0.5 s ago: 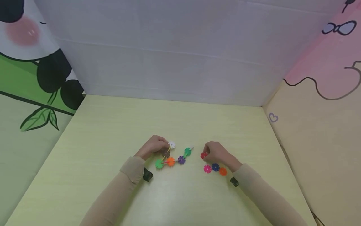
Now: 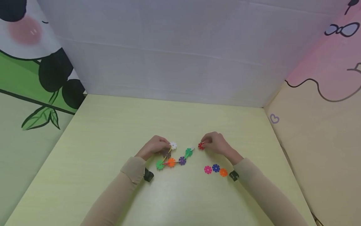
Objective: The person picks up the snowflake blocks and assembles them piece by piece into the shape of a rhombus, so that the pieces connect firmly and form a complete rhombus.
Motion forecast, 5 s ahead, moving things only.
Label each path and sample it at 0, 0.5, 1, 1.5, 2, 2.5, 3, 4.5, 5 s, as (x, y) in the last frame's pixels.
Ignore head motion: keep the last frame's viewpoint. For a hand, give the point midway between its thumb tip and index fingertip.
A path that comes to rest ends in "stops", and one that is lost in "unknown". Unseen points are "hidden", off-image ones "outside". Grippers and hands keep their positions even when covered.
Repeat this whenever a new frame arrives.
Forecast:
multicolored snowflake block assembly: (173, 159) (173, 160) (174, 160) (174, 159) (176, 160) (176, 161) (177, 161) (180, 161) (181, 161)
red snowflake block: (201, 146) (183, 143) (180, 144) (180, 144) (181, 144) (180, 145) (180, 145) (177, 145) (177, 145)
right hand: (196, 144) (179, 143) (176, 144) (175, 145) (176, 145) (175, 146) (176, 145) (208, 166) (208, 165)

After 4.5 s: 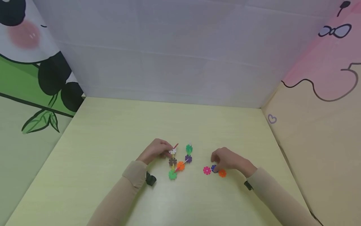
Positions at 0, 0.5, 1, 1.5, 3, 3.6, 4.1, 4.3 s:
blue snowflake block: (214, 169) (214, 167) (214, 165) (207, 148) (180, 143) stops
right hand: (207, 166) (207, 166) (207, 166) (202, 147) (176, 141) stops

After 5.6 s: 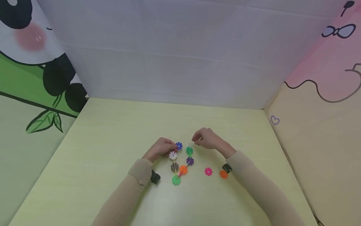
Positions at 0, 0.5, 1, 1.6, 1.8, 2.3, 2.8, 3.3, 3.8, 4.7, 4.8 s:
pink snowflake block: (208, 171) (208, 171) (208, 171) (208, 170) (208, 169) (209, 168) (211, 168) (198, 142) (182, 140) stops
right hand: (189, 142) (202, 161) (202, 169) (203, 169) (202, 169) (204, 168) (206, 167) (194, 142) (178, 139) stops

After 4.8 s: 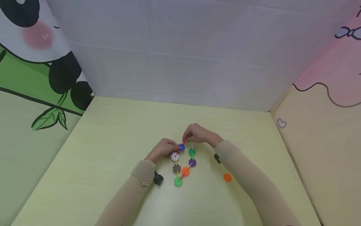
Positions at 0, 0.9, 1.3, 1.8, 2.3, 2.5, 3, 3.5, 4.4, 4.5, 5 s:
orange snowflake block: (228, 178) (228, 178) (228, 178) (228, 178) (228, 178) (228, 178) (227, 178) (226, 170) (191, 138) (190, 139) (187, 141)
right hand: (179, 142) (177, 143) (177, 143) (177, 142) (199, 149) (209, 161) (222, 177) (220, 169) (185, 135) (184, 136) (181, 137)

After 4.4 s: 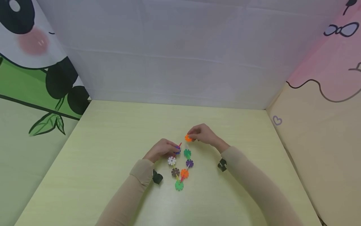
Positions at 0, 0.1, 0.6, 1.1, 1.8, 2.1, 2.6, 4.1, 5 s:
orange snowflake block: (188, 138) (187, 139) (185, 141) (184, 141) (185, 142) (184, 142) (184, 143) (183, 143) (181, 144)
right hand: (183, 136) (182, 136) (179, 138) (178, 139) (179, 139) (179, 139) (179, 140) (177, 140) (183, 152)

